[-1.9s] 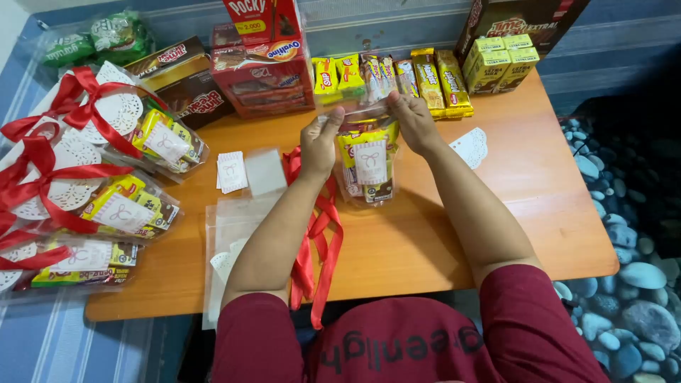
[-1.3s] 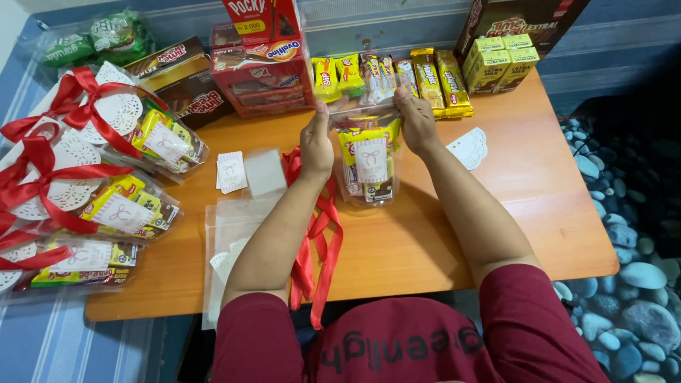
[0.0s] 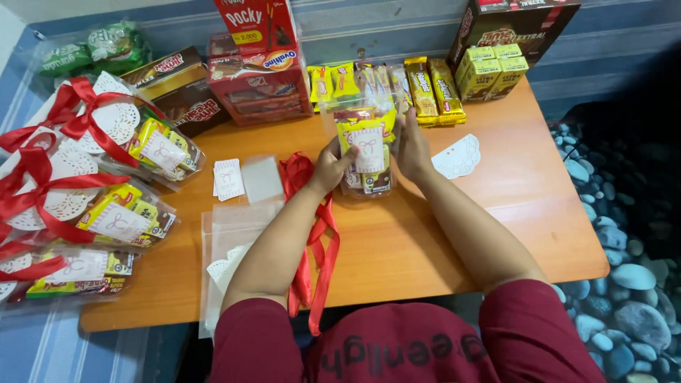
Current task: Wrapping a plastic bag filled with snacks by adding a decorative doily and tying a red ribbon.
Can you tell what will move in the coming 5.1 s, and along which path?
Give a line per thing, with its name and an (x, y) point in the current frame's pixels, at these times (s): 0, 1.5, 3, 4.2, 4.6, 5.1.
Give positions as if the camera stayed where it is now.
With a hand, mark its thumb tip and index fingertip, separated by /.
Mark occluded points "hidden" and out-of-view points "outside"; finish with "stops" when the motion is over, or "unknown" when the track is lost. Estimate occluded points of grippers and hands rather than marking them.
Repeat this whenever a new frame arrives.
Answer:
left hand: (361, 148)/(360, 137) (346, 137)/(358, 128) (343, 141)/(359, 130) (364, 148)/(360, 135) stops
right hand: (416, 110)/(377, 110) (400, 132)/(382, 145) (402, 135)/(385, 148) (399, 135)/(380, 146) (426, 118)/(404, 132) (468, 181)/(460, 149)

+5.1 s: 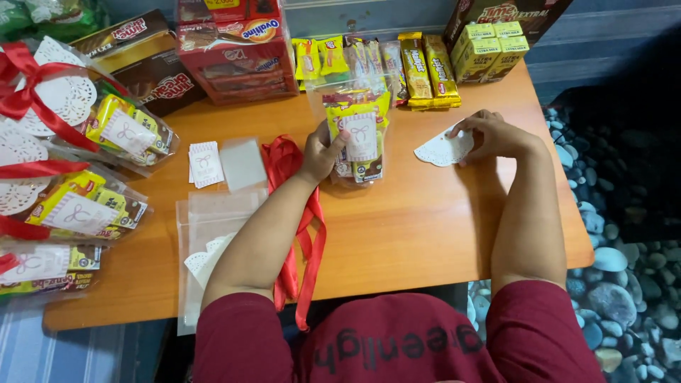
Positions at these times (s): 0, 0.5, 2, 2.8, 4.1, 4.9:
folded white paper doily: (444, 148) (438, 131) (380, 65) (353, 57) (356, 78) (363, 78)
right hand: (461, 170)/(453, 135) (452, 149)/(452, 139) (407, 52)/(408, 52) (379, 71)/(377, 79) (376, 78)/(389, 45) (386, 68)/(395, 44)

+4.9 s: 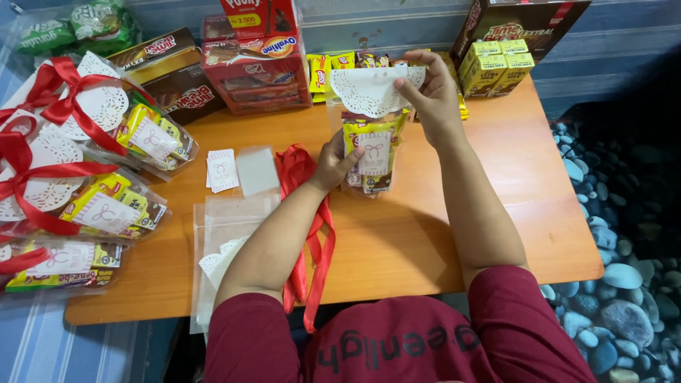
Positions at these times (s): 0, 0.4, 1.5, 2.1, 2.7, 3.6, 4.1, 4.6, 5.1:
folded white paper doily: (376, 89) (378, 90) (371, 93) (367, 94) (366, 94) (365, 98) stops
left hand: (362, 149)/(364, 132) (363, 149)/(364, 132) (363, 150)/(364, 136) (363, 151)/(364, 137) (364, 150)/(365, 136) (345, 116)/(345, 104) (343, 116)/(341, 92) stops
right hand: (397, 80)/(406, 58) (399, 82)/(408, 60) (388, 86)/(403, 59) (383, 88)/(399, 62) (384, 91)/(399, 62) (382, 95)/(395, 66) (382, 99)/(394, 66) (385, 96)/(395, 70) (402, 106)/(398, 75)

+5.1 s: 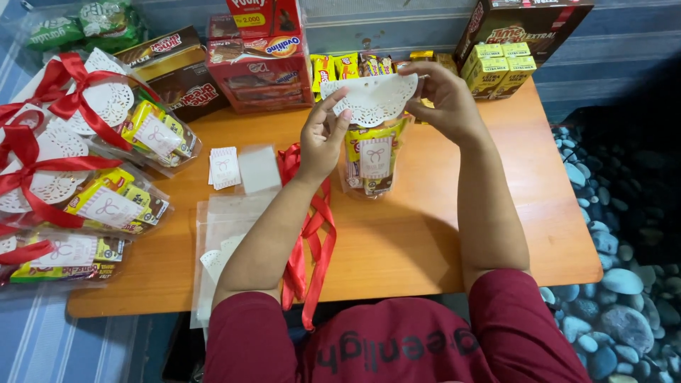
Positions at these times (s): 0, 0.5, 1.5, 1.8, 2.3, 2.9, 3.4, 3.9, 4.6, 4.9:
folded white paper doily: (370, 99) (378, 85) (402, 81) (400, 85) (402, 93) (379, 109) (393, 109) (393, 78) (379, 109) (376, 108)
left hand: (348, 115)/(345, 91) (355, 121)/(332, 81) (357, 119)/(357, 97) (357, 122)/(358, 99) (360, 124)/(360, 104) (354, 123)/(337, 83) (355, 121)/(342, 91) (345, 120)/(342, 89) (350, 118)/(336, 85) (347, 119)/(339, 91)
right hand: (404, 106)/(401, 75) (417, 67)/(419, 60) (350, 120)/(362, 88) (384, 115)/(369, 77) (393, 87)/(417, 67) (372, 100)/(375, 88) (413, 104)/(426, 60) (412, 90)/(436, 49) (392, 102)/(407, 65) (389, 102)/(405, 67)

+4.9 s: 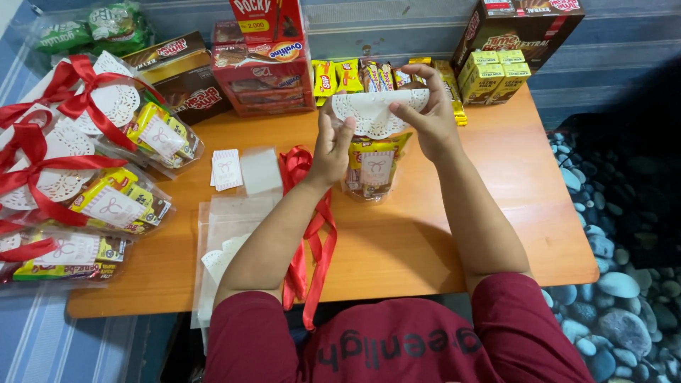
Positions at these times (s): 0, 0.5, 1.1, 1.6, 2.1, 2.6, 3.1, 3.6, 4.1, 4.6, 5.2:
clear plastic bag of snacks: (373, 157) (373, 157) (373, 158) (368, 159) (362, 165) (358, 173) (351, 176) (355, 177) (378, 192) stops
folded white paper doily: (378, 112) (376, 112) (377, 109) (376, 109) (375, 113) (372, 116) (371, 122) (372, 128) (381, 130) stops
red satin ribbon: hidden hidden hidden hidden hidden hidden hidden (301, 194) (299, 178) (319, 194) (343, 187)
left hand: (349, 122)/(341, 95) (350, 121)/(324, 92) (354, 123)/(355, 103) (359, 125)/(353, 105) (291, 92)/(282, 82) (225, 144)/(224, 125) (233, 160)/(230, 150) (294, 166)/(285, 164) (285, 131)/(275, 134) (329, 176)/(326, 165) (353, 189)/(355, 170)
right hand: (390, 106)/(405, 72) (390, 104)/(407, 73) (392, 104)/(405, 74) (390, 104)/(407, 78) (390, 107)/(408, 82) (389, 109)/(405, 83) (388, 113)/(403, 86) (392, 120)/(399, 89) (468, 79)/(469, 61) (375, 177)/(380, 138) (364, 182)/(368, 179)

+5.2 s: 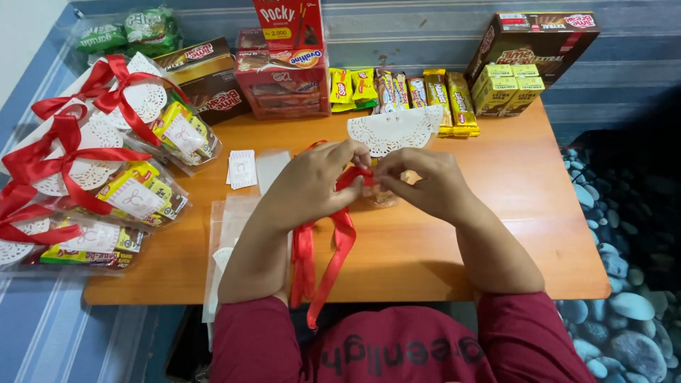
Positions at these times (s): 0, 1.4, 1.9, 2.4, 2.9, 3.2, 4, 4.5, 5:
clear plastic bag of snacks: (383, 172) (383, 172) (383, 172) (383, 172) (383, 172) (383, 172) (383, 172) (383, 172) (395, 159)
red satin ribbon: (353, 181) (421, 179) (418, 180) (418, 181) (418, 181) (418, 180) (415, 186) (439, 171) (425, 172)
left hand: (364, 183)/(366, 164) (379, 174)/(389, 165) (388, 174)/(394, 164) (387, 169)/(394, 157) (380, 163)/(381, 144) (380, 163)/(377, 148) (383, 167)/(377, 151) (377, 132)/(372, 125) (379, 131)/(381, 123)
right hand: (374, 177)/(378, 174) (391, 179)/(398, 160) (393, 172)/(396, 166) (391, 167)/(392, 156) (389, 163)/(389, 159) (388, 154)/(389, 151) (398, 141)/(390, 143) (476, 82)/(470, 88) (394, 99)/(393, 95)

